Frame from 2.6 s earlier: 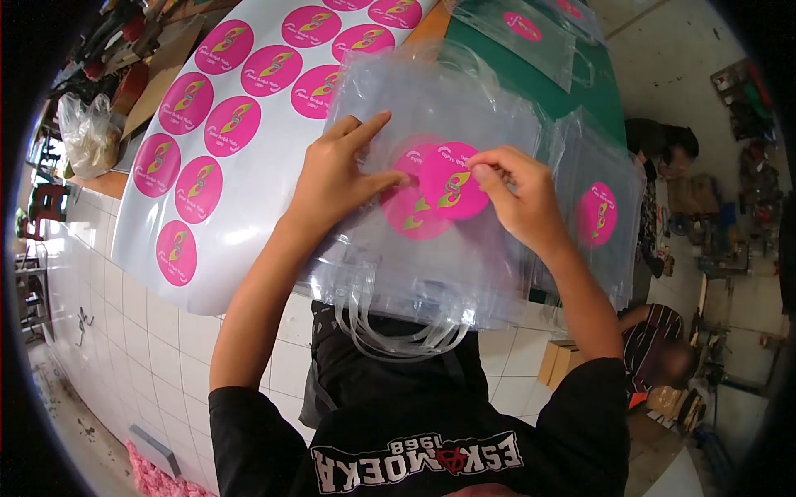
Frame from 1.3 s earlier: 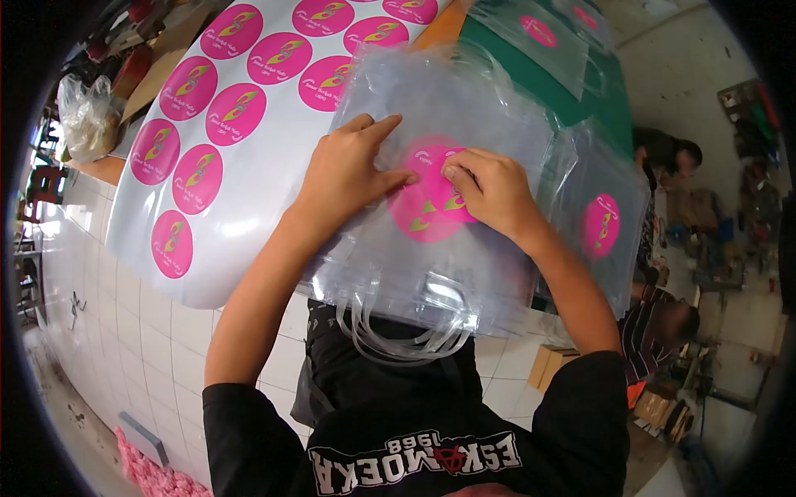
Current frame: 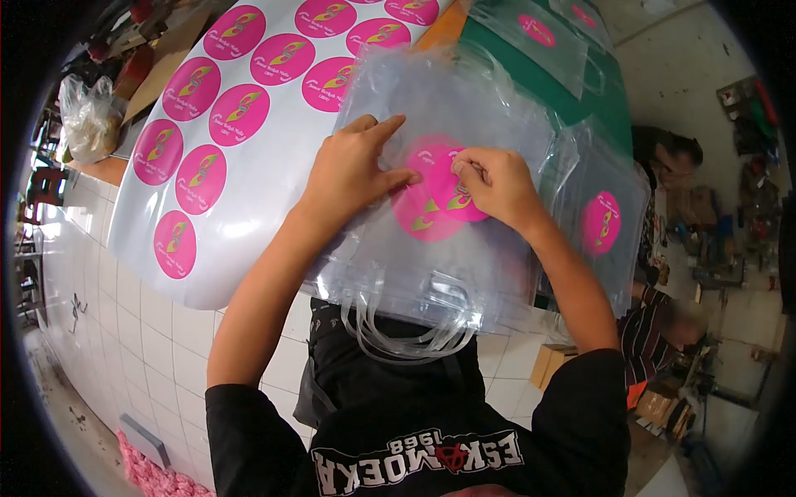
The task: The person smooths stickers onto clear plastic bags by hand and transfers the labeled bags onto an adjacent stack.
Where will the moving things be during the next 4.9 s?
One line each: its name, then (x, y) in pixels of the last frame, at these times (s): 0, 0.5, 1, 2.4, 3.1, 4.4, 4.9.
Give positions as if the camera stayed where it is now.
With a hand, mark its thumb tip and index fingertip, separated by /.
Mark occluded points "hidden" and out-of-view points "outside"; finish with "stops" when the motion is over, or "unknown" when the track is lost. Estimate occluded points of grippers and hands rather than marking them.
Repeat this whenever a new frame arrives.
clear plastic bag with pink sticker: (444, 195) (444, 195) (444, 195) (604, 219) (635, 247) (635, 247) hidden
clear plastic bag with pink sticker: hidden hidden hidden (451, 186) (444, 189) (521, 190) (618, 218)
left hand: (412, 180)/(401, 116) (414, 181)/(403, 118) (412, 180)/(401, 118) (390, 128)/(372, 78) (355, 128)/(327, 125) (357, 88)/(356, 98) (367, 146)/(320, 115)
right hand: (455, 166)/(455, 165) (450, 176)/(451, 172) (455, 181)/(455, 181) (652, 226)/(644, 217) (530, 182)/(546, 170) (601, 192)/(584, 189) (660, 236)/(650, 227)

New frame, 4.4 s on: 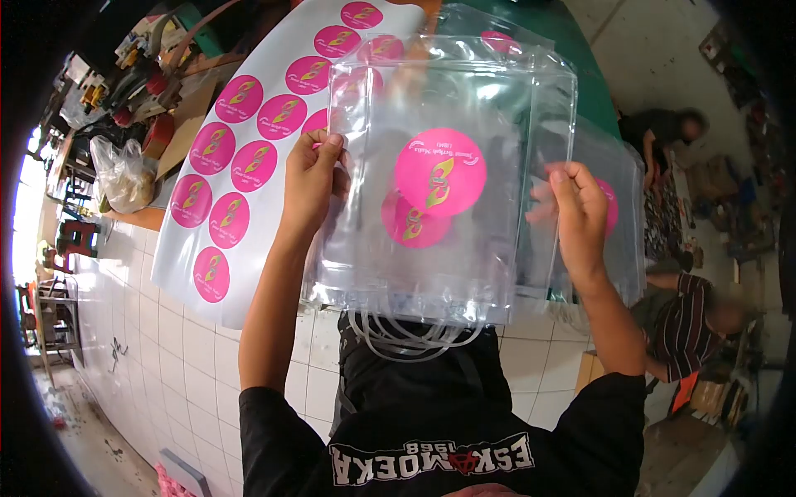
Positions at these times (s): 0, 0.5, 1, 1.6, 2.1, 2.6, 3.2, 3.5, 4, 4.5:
clear plastic bag with pink sticker: (442, 178) (606, 197) (581, 212) (581, 212) (581, 212) hidden hidden hidden hidden hidden
clear plastic bag with pink sticker: hidden (420, 214) (401, 210) (416, 195) (432, 197) (495, 193) (596, 211) stops
clear plastic bag with pink sticker: hidden hidden hidden hidden hidden (423, 198) (423, 198) (410, 199) (418, 145) (454, 169)
left hand: (334, 133)/(337, 140) (354, 177)/(316, 158) (332, 168)/(315, 168) (302, 151)/(308, 151) (329, 143)/(333, 154) (343, 148)/(347, 148) (346, 174)/(315, 157) (331, 173)/(317, 171) (311, 109)/(316, 111) (334, 150)/(343, 136)
right hand: (556, 169)/(543, 171) (661, 206)/(651, 201) (581, 190)/(581, 165) (521, 189)/(512, 184) (540, 183)/(527, 187) (587, 186)/(577, 187) (632, 194)/(638, 176) (548, 211)/(546, 186) (513, 144)/(511, 135) (552, 167)/(537, 168)

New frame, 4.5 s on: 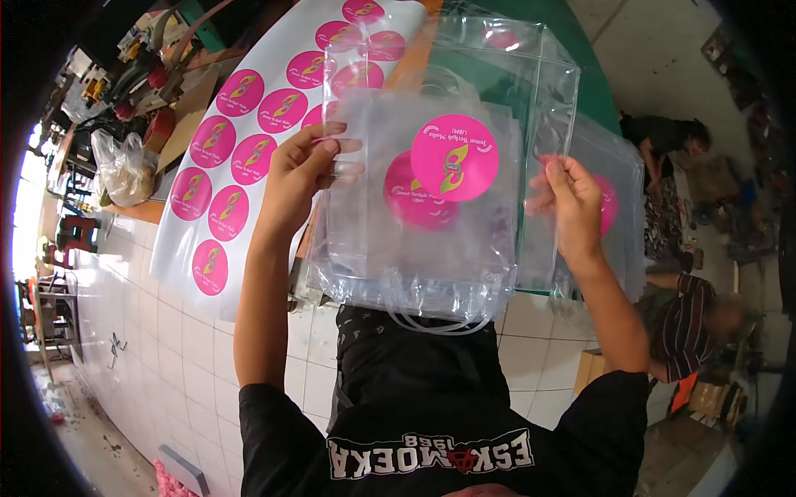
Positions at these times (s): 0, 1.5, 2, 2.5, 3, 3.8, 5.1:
clear plastic bag with pink sticker: (453, 162) (594, 204) (594, 204) (594, 204) (596, 196) (604, 202) (601, 194)
left hand: (333, 141)/(343, 128) (438, 192)/(441, 173) (526, 271)/(528, 245) (527, 273)/(540, 236) (527, 280)/(542, 252) (580, 240)/(575, 228) (588, 248)/(586, 225)
right hand: (551, 161)/(537, 162) (637, 214)/(648, 193) (545, 289)/(568, 244) (551, 256)/(560, 231) (611, 221)/(609, 201) (580, 265)/(592, 230) (600, 237)/(612, 210)

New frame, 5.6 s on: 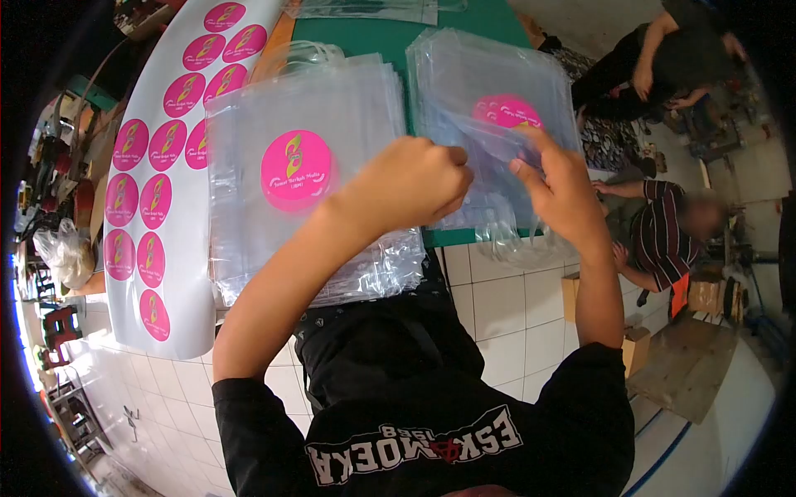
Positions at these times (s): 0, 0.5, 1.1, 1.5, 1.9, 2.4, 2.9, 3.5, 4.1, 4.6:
left hand: (455, 194)/(447, 184) (467, 192)/(467, 172) (470, 173)/(478, 163) (486, 187)/(485, 164) (461, 223)/(459, 203) (495, 169)/(502, 157) (441, 233)/(444, 211) (446, 221)/(447, 201) (475, 217)/(470, 187) (468, 189)/(463, 180)
right hand: (514, 166)/(513, 132) (512, 151)/(526, 132) (499, 161)/(507, 124) (511, 157)/(521, 129) (511, 157)/(519, 132) (500, 181)/(510, 138) (514, 159)/(524, 138) (514, 166)/(521, 142) stops

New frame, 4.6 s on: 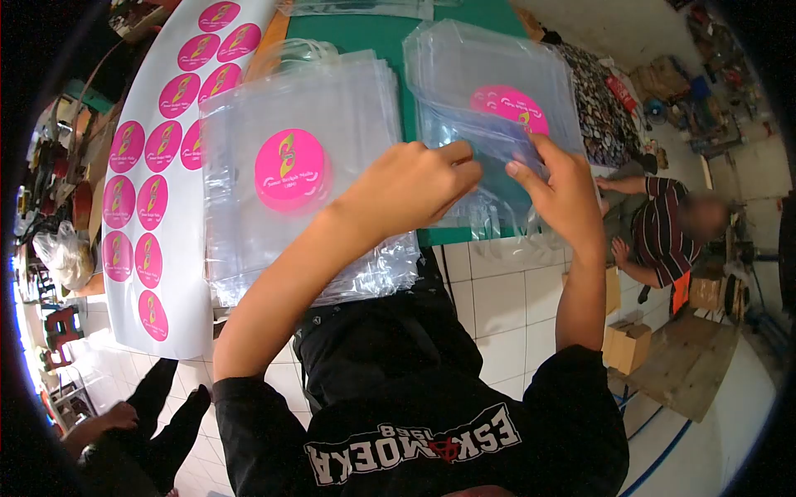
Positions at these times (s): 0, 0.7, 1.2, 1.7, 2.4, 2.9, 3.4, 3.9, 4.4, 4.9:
clear plastic bag with pink sticker: (502, 104) (503, 106) (503, 102) (502, 105) (501, 92) (504, 83) (506, 101) (504, 114) stops
left hand: (462, 187)/(458, 178) (475, 164)/(468, 141) (434, 202)/(430, 192) (486, 162)/(474, 150) (431, 232)/(437, 203) (473, 164)/(469, 155) (491, 178)/(483, 166) (451, 241)/(448, 218) (272, 223)/(238, 190) (259, 214)/(211, 191)
right hand: (510, 164)/(521, 141) (506, 167)/(523, 145) (513, 162)/(526, 138) (497, 187)/(512, 136) (517, 145)/(529, 127) (522, 131)/(534, 114) (512, 164)/(514, 135) (489, 212)/(490, 167) (362, 217)/(358, 179) (380, 161)/(407, 122)

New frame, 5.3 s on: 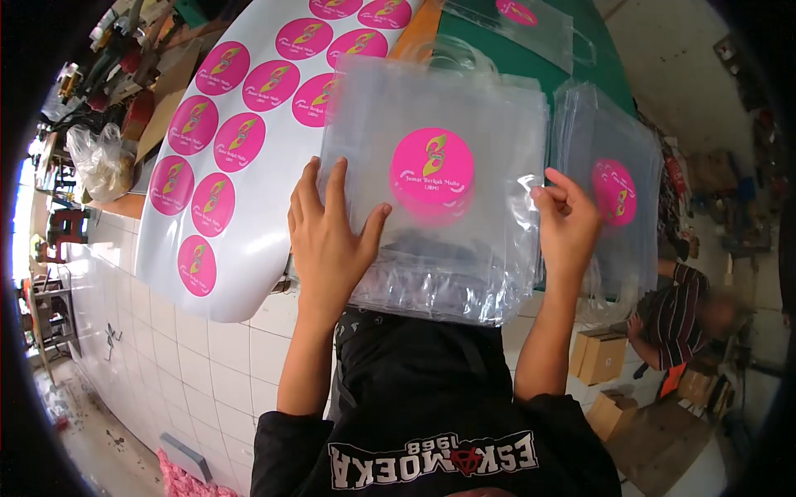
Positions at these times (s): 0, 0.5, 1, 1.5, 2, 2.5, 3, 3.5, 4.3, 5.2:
left hand: (382, 208)/(337, 160) (361, 208)/(321, 161) (364, 204)/(317, 154) (441, 237)/(444, 159) (441, 239)/(444, 160) unknown
right hand: (530, 194)/(542, 177) (547, 205)/(550, 201) (554, 187)/(554, 181) (446, 194)/(448, 194) (446, 191)/(447, 189) (449, 195)/(450, 195) (447, 193)/(442, 190) (447, 193)/(443, 192) (446, 197)/(448, 199) (445, 195)/(449, 191)

